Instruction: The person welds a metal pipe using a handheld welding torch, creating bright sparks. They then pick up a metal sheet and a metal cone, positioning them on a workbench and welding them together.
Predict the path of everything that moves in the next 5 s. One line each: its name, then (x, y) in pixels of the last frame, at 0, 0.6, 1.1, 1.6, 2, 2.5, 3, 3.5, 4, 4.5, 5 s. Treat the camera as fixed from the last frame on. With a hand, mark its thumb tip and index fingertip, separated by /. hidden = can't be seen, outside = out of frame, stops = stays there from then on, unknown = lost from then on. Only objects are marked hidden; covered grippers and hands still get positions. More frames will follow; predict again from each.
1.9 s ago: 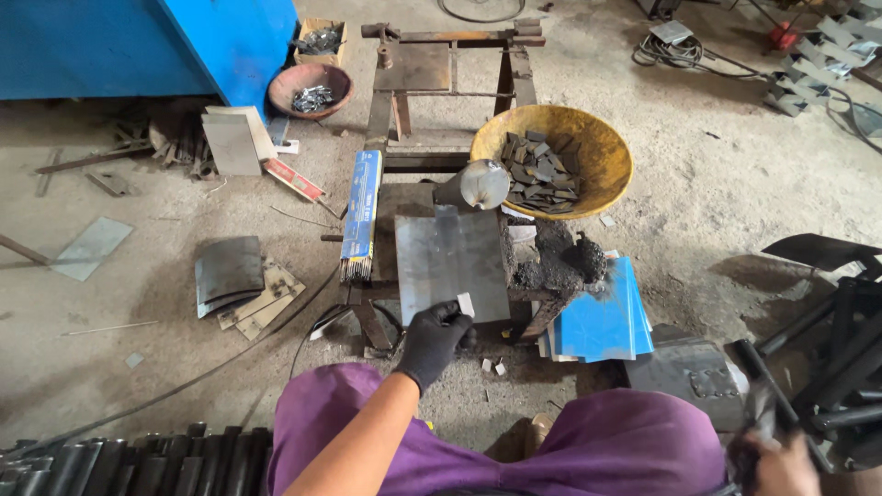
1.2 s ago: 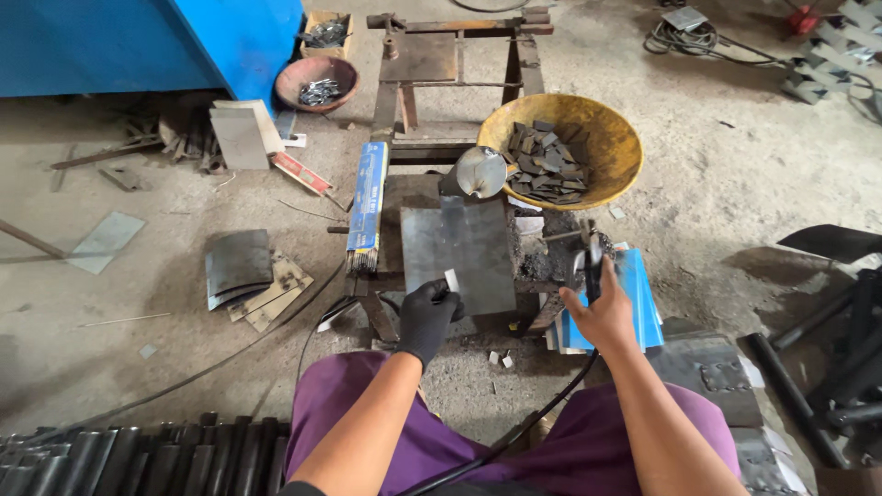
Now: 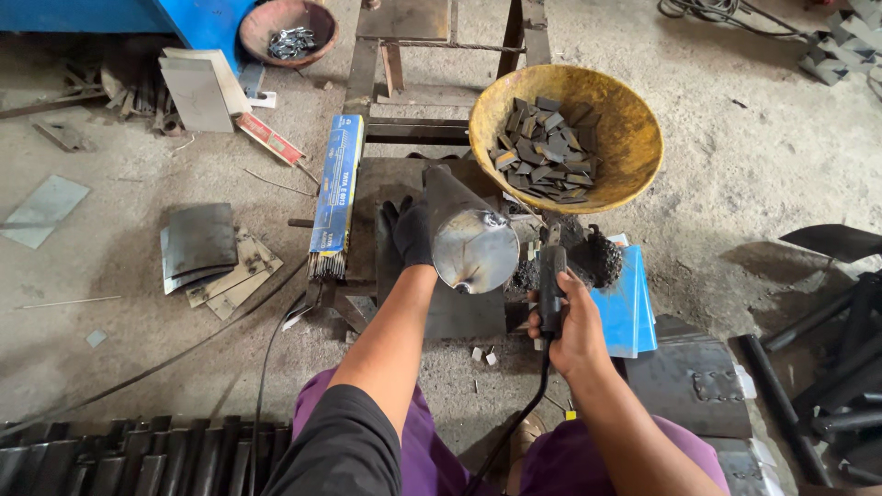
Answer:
black welding electrode holder: (551, 282) (541, 298) (534, 281) (533, 285) (537, 287) (530, 297) (531, 297) (530, 294) (570, 274) (567, 277) (565, 261)
metal sheet blade with pipe handle: (455, 227) (468, 220) (459, 228) (447, 230) (443, 232) (441, 234) (437, 235) (434, 234) (431, 232) (457, 228) (440, 224)
left hand: (431, 210)/(431, 202) (447, 207)/(436, 204) (437, 212)/(437, 206) (465, 233)/(467, 226) (460, 232)/(460, 222) (458, 230)/(456, 216) (455, 231)/(452, 215) (451, 233)/(447, 212) (444, 231)/(438, 208) (426, 215)/(409, 192) (442, 224)/(425, 189)
right hand: (567, 277)/(551, 266) (549, 281)/(544, 261) (540, 281)/(538, 263) (535, 284)/(532, 263) (543, 287)/(539, 268) (537, 289)/(531, 270) (541, 289)/(528, 282) (543, 287)/(533, 277) (562, 283)/(577, 259) (558, 287)/(574, 264) (550, 284)/(576, 260)

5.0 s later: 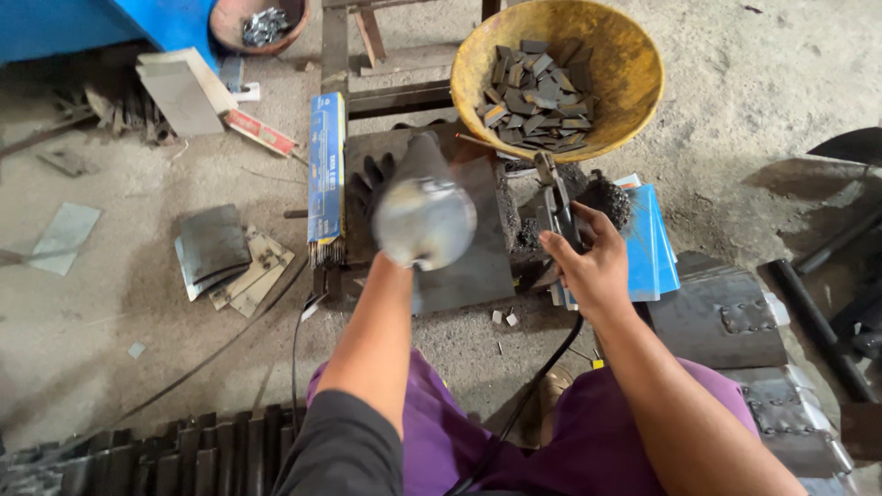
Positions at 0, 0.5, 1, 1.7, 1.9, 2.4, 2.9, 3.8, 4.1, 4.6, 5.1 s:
black welding electrode holder: (558, 209) (535, 214) (518, 210) (514, 213) stops
metal sheet blade with pipe handle: (425, 186) (402, 187) (395, 192) (398, 188) (397, 187) (394, 185) (390, 186) (387, 185) stops
left hand: (427, 186)/(404, 151) (412, 187)/(414, 151) (432, 193)/(418, 155) (421, 191)/(420, 158) (417, 190)/(413, 158) (417, 189)/(413, 157) (414, 190)/(412, 160) (414, 189)/(411, 159) (412, 188)/(406, 158) (412, 187)/(410, 166) (415, 189)/(404, 157)
right hand: (543, 236)/(572, 207) (516, 244)/(545, 205) (501, 248)/(526, 206) (496, 250)/(522, 207) (497, 251)/(522, 207) (496, 251)/(518, 208) (499, 250)/(517, 205) (499, 251)/(511, 204) (496, 250)/(514, 204) (501, 252)/(508, 197) (495, 249)/(518, 207)

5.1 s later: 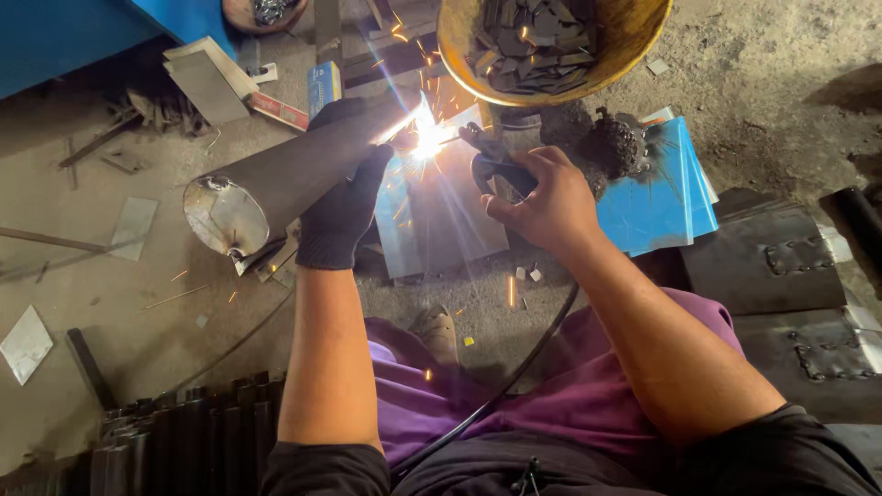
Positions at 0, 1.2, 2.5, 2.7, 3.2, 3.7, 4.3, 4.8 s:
black welding electrode holder: (502, 163) (504, 163) (495, 184) (450, 224) (417, 209) stops
metal sheet blade with pipe handle: (333, 154) (333, 157) (376, 116) stops
left hand: (389, 150)/(372, 118) (390, 155)/(376, 122) (318, 167)/(314, 164) (302, 167)/(305, 165) (269, 175)/(275, 169) (277, 177)/(280, 173) (286, 175)/(296, 183) (266, 182)/(282, 180)
right hand: (490, 202)/(513, 155) (494, 206)/(517, 153) (511, 224)/(506, 170) (471, 253)/(453, 219) (436, 244)/(423, 210) (429, 243)/(417, 212) stops

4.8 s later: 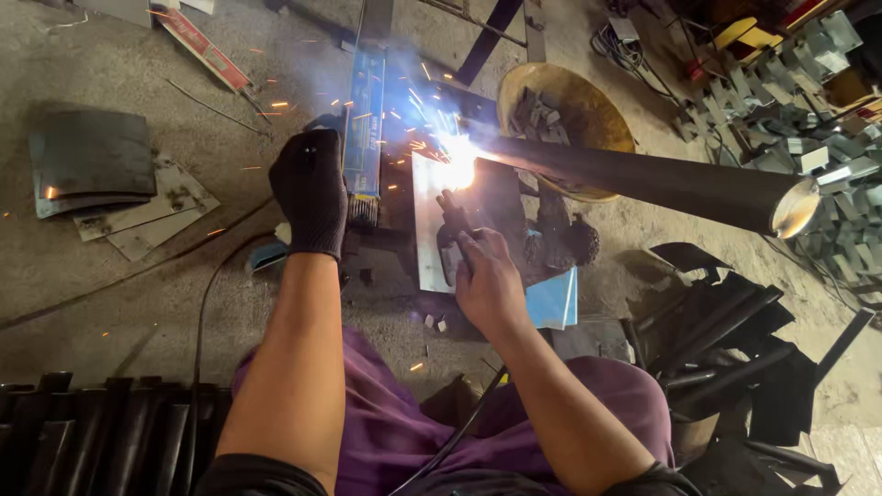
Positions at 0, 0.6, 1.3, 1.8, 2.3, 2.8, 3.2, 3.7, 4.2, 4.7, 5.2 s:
left hand: (328, 132)/(335, 138) (327, 131)/(330, 134) (321, 132)/(330, 134) (320, 133)/(324, 133) (317, 131)/(322, 130) (319, 130)/(323, 122) (317, 128)/(322, 125) (317, 128)/(320, 132) (315, 131)/(319, 134) (310, 143)/(314, 140) (318, 137)/(318, 139)
right hand: (462, 264)/(460, 232) (465, 263)/(464, 232) (465, 269)/(462, 236) (467, 267)/(463, 235) (466, 266)/(464, 235) (468, 266)/(467, 236) (469, 267)/(467, 235) (473, 260)/(472, 231) (479, 256)/(475, 228) (479, 254)/(473, 229) (482, 263)/(480, 237)

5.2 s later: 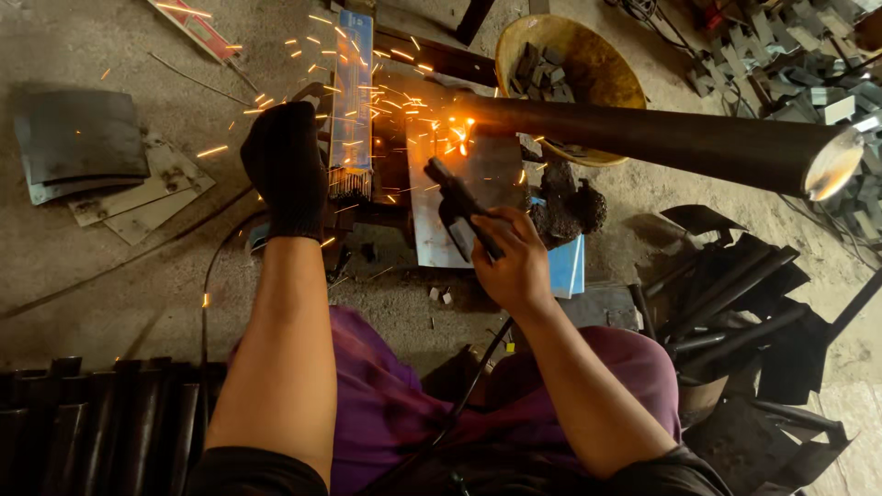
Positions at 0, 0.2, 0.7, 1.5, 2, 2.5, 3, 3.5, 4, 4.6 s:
black welding electrode holder: (462, 204) (504, 233) (722, 335) (633, 473) (626, 478) (636, 480) (629, 469) (665, 414) (724, 262) (612, 118)
metal sheet blade with pipe handle: (593, 130) (593, 130) (593, 130) (658, 197) (796, 212) hidden hidden hidden hidden hidden
small flat metal piece: hidden (464, 136) (464, 136) (529, 169) (678, 213) hidden hidden hidden hidden hidden
left hand: (308, 112)/(308, 114) (304, 108)/(308, 112) (389, 152)/(370, 120) (773, 154)/(777, 105) (881, 178)/(850, 144) (656, 353)/(664, 331) (517, 303)/(517, 287) (555, 444)/(540, 411) (499, 378)/(515, 364) (392, 99)/(393, 68)
right hand: (481, 242)/(479, 215) (518, 263)/(530, 232) (767, 348)/(720, 329) (636, 473)/(617, 475) (632, 480)/(624, 495) (640, 481)/(624, 478) (638, 466)/(618, 477) (690, 422)/(677, 412) (756, 279)/(743, 267) (627, 106)/(612, 114)

